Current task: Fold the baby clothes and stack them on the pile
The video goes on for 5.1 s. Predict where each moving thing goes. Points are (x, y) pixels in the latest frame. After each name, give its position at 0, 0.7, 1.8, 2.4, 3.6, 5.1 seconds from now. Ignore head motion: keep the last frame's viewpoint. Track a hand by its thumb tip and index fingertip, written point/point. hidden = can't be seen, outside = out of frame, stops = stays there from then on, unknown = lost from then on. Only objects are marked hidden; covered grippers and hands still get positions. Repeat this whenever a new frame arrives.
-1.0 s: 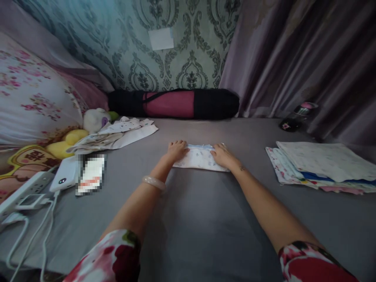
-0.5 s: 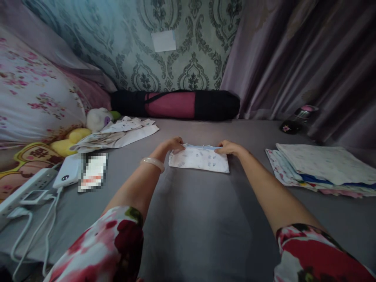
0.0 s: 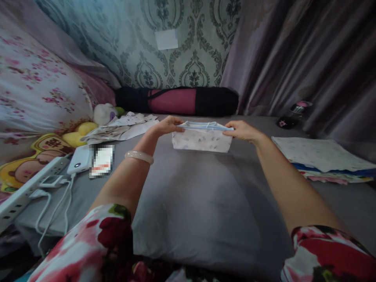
white baby garment with blue trim: (202, 137) (202, 151) (200, 154) stops
left hand: (185, 131)/(185, 129) (179, 156)/(185, 156) (197, 151)/(197, 145) (190, 150)/(186, 143) (197, 151)/(194, 145) (174, 142)/(177, 137)
right hand: (222, 133)/(223, 132) (229, 160)/(220, 158) (201, 152)/(201, 144) (211, 151)/(215, 145) (205, 152)/(209, 145) (192, 151)/(196, 143)

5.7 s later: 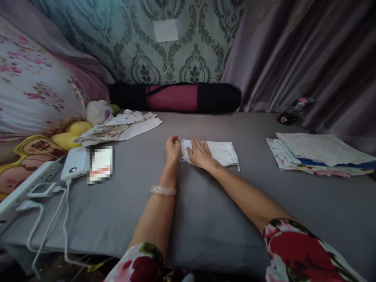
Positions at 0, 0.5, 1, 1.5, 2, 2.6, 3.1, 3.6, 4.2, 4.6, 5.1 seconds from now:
left hand: (176, 141)/(179, 137) (174, 141)/(178, 137) (174, 142)/(177, 137) (174, 142)/(178, 137) (179, 141)/(180, 137) (180, 141)/(182, 138) (181, 142)/(182, 139) (180, 143)/(182, 140) (183, 142)/(181, 143) (182, 141)/(180, 142) (183, 141)/(180, 147)
right hand: (189, 148)/(193, 140) (188, 148)/(190, 142) (180, 148)/(183, 141) (188, 148)/(189, 141) (195, 146)/(196, 139) (204, 149)/(205, 142) (211, 149)/(213, 145) (217, 147)/(220, 143) (220, 146)/(222, 140) (224, 145)/(224, 142) (233, 145)/(232, 151)

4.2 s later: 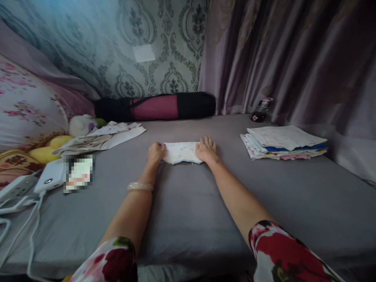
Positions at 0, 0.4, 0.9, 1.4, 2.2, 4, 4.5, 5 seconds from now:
white baby garment with blue trim: (186, 152) (185, 152) (187, 147) (195, 139) (314, 100) (302, 119) (272, 118) (238, 117)
left hand: (164, 145)/(163, 146) (163, 144)/(162, 145) (163, 143)/(161, 149) (169, 149)/(163, 153) (248, 119)/(245, 122) (224, 130)/(218, 123) (168, 148)/(167, 146) (142, 149)/(140, 151)
right hand: (198, 144)/(201, 139) (202, 143)/(203, 141) (211, 143)/(210, 148) (208, 150)/(209, 153) (297, 119)/(294, 122) (270, 125)/(270, 123) unknown

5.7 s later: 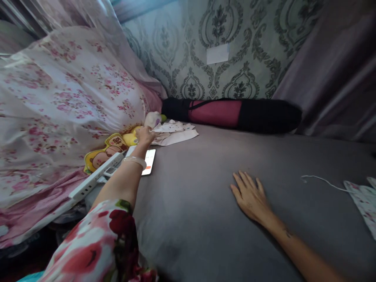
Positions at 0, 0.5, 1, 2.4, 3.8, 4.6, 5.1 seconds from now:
white baby top with cartoon print: (167, 128) (167, 125) (167, 121) (238, 162) (250, 169) (244, 155) (246, 148)
right hand: (233, 186)/(234, 175) (233, 186)/(234, 175) (234, 186)/(234, 175) (283, 165)/(267, 160) (283, 155)/(279, 159) (306, 154)/(293, 156) (346, 128)/(330, 133)

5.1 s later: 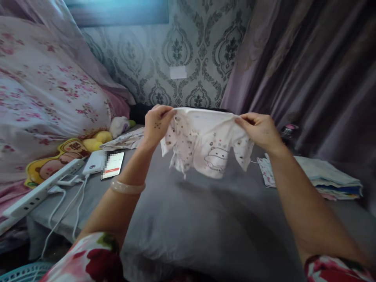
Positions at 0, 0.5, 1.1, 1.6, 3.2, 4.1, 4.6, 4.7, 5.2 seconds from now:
white baby top with cartoon print: (203, 143) (208, 137) (206, 138) (205, 158) (200, 169) stops
left hand: (177, 114)/(177, 116) (185, 120)/(185, 122) (182, 117)/(184, 120) (175, 117)/(176, 121) (193, 145)/(191, 146) (164, 154)/(160, 155) unknown
right hand: (233, 120)/(231, 124) (229, 119)/(227, 124) (234, 119)/(229, 122) (239, 124)/(235, 128) (211, 149)/(212, 150) (233, 172)/(236, 173) (246, 162)/(245, 163) (247, 162)/(246, 164) (244, 162)/(241, 160)

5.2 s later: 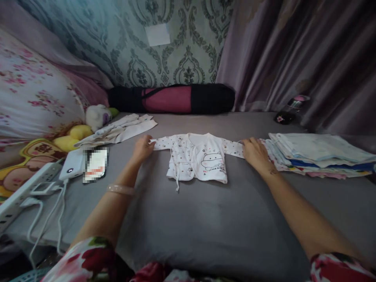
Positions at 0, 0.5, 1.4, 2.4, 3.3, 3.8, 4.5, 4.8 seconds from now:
left hand: (155, 143)/(153, 140) (173, 178)/(173, 163) (163, 174)/(169, 169) (154, 165)/(160, 164) (154, 164)/(160, 162) (178, 173)/(184, 171) (192, 177)/(185, 174) (188, 173)/(186, 171)
right hand: (245, 147)/(242, 144) (218, 179)/(221, 164) (229, 179)/(223, 168) (228, 168)/(224, 168) (229, 166)/(226, 167) (219, 162)/(215, 161) (198, 166)/(199, 168) (198, 159)/(199, 157)

